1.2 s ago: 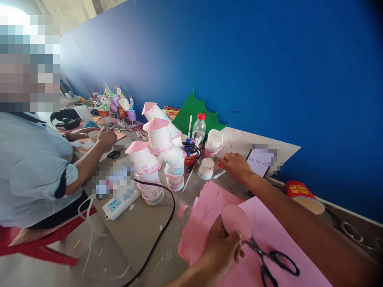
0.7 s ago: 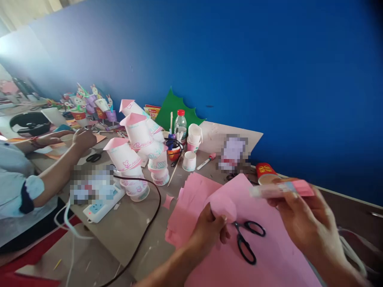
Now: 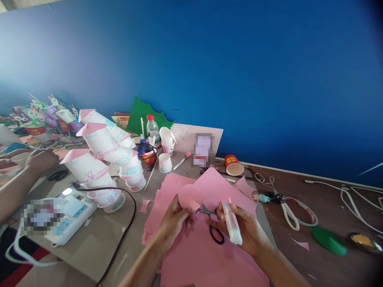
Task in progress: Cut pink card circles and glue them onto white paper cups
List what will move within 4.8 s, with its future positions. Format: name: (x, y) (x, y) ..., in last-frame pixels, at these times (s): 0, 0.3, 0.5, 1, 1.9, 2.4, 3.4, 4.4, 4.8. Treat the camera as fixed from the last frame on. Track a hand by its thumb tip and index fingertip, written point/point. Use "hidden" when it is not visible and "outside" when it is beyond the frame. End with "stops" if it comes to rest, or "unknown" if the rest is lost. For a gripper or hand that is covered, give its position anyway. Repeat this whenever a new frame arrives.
pink card circle: (190, 198) (195, 201) (198, 204) (208, 231) (218, 231) stops
pink and white glue stick: (231, 221) (230, 221) (239, 214) (248, 208) (228, 213) (222, 220) (221, 215) (227, 209) (219, 218)
black-handled scissors: (211, 219) (215, 208) (220, 203) stops
left hand: (192, 209)/(191, 205) (195, 211)/(193, 204) (197, 214)/(196, 209) (192, 222)/(209, 216) (224, 278)/(228, 262) (227, 285)/(227, 260) stops
right hand: (230, 204)/(224, 209) (232, 207)/(227, 206) (242, 200)/(235, 201) (252, 195)/(243, 195) (227, 208)/(228, 210) (222, 218)/(225, 219) (222, 216)/(223, 216) (227, 209)/(227, 207) (221, 217)/(222, 217)

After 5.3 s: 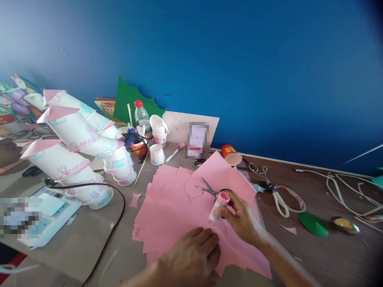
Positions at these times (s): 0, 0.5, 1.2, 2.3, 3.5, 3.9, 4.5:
pink card circle: (210, 226) (210, 224) (208, 226) (209, 224) (202, 227) (210, 232) (210, 228)
pink and white glue stick: (219, 206) (218, 204) (211, 211) (219, 211) (221, 187) (223, 186) (218, 194)
left hand: (218, 276)/(218, 252) (220, 275)/(217, 249) (219, 274)/(219, 249) (218, 276)/(217, 251) (207, 234)/(202, 218) (196, 231)/(201, 227) (200, 229)/(196, 200)
right hand: (220, 204)/(220, 205) (217, 205)/(217, 204) (211, 210)/(211, 210) (219, 207)/(221, 208) (228, 189)/(228, 183) (231, 187)/(228, 183) (227, 197)/(224, 193)

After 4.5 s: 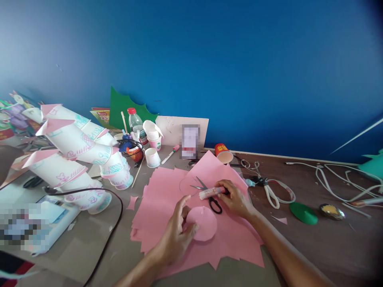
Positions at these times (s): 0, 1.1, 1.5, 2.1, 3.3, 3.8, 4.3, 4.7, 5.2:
pink card circle: (202, 223) (196, 212) (197, 217) (197, 220) (195, 220) (195, 223) (192, 221) (189, 217) (189, 214)
left hand: (194, 225)/(189, 198) (187, 208)/(188, 210) (187, 211)/(191, 215) (187, 209)/(189, 219) (185, 211)/(187, 219) (189, 213)/(191, 210) (184, 209)/(186, 216) (184, 204)/(182, 212) (184, 202)/(189, 206)
right hand: (219, 193)/(216, 190) (201, 203)/(211, 216) (200, 204)/(205, 215) (201, 209)/(198, 216) (200, 215)/(198, 206) (202, 214)/(197, 206) (202, 218)/(197, 204) (206, 206)/(195, 203) (202, 206)/(189, 204)

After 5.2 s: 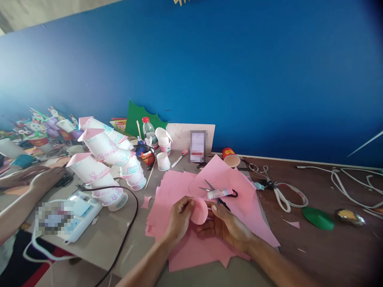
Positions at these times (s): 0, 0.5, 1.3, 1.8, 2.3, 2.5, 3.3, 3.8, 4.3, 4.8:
pink card circle: (199, 211) (201, 211) (214, 218) (220, 212) (223, 211) (222, 207) (238, 199) (218, 199) (221, 212) (222, 217)
short white paper cup: (163, 161) (163, 161) (163, 161) (163, 161) (162, 159) (162, 158) (198, 207) (202, 218) (208, 227) (205, 222)
left hand: (194, 201)/(198, 205) (194, 200)/(201, 201) (203, 210)/(212, 206) (187, 190)/(186, 183) (169, 160)/(157, 155) (168, 160)/(158, 157) (198, 215)/(197, 196) (202, 232)/(203, 206) (204, 244)/(209, 220) (204, 239)/(207, 218)
right hand: (211, 204)/(199, 202) (215, 202)/(203, 206) (211, 203)/(197, 216) (220, 194)/(203, 207) (221, 193)/(208, 208) (221, 192)/(208, 207) (236, 187)/(224, 196) (223, 194)/(213, 194) (225, 218)/(219, 202) (232, 196)/(223, 188)

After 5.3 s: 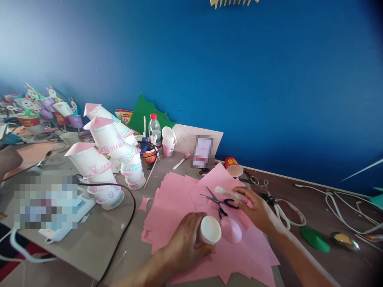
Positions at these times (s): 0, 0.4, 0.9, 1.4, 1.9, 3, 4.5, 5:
pink and white glue stick: (231, 194) (262, 190) (227, 209) (222, 210) (221, 215) (223, 219) (216, 224) (214, 225)
left hand: (207, 249)/(209, 225) (208, 246)/(207, 218) (209, 247)/(209, 222) (210, 248)/(211, 222) (208, 246)/(210, 223) (209, 247)/(210, 226) (212, 246)/(212, 233) unknown
right hand: (236, 199)/(233, 192) (268, 188)/(261, 186) (227, 207)/(223, 207) (214, 208)/(217, 208) (213, 214)/(215, 210) (216, 221)/(216, 219) (208, 230)/(213, 237) (207, 229)/(204, 229)

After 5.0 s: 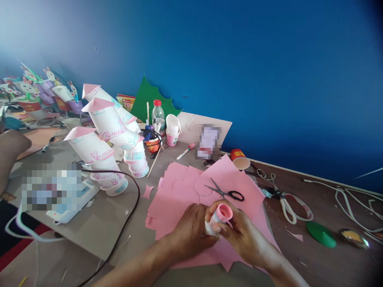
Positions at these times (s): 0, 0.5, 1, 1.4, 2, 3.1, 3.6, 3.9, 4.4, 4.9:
pink and white glue stick: (220, 217) (219, 211) (227, 205) (238, 203) (226, 208) (235, 210) (230, 209) (239, 206) (225, 215) (237, 207)
right hand: (213, 221)/(210, 220) (212, 214)/(210, 207) (221, 208)/(221, 205) (233, 201)/(231, 203) (218, 209)/(218, 204) (229, 205)/(231, 211) (222, 213)/(222, 213) (230, 208)/(227, 206) (222, 215)/(220, 210) (227, 207)/(228, 206)

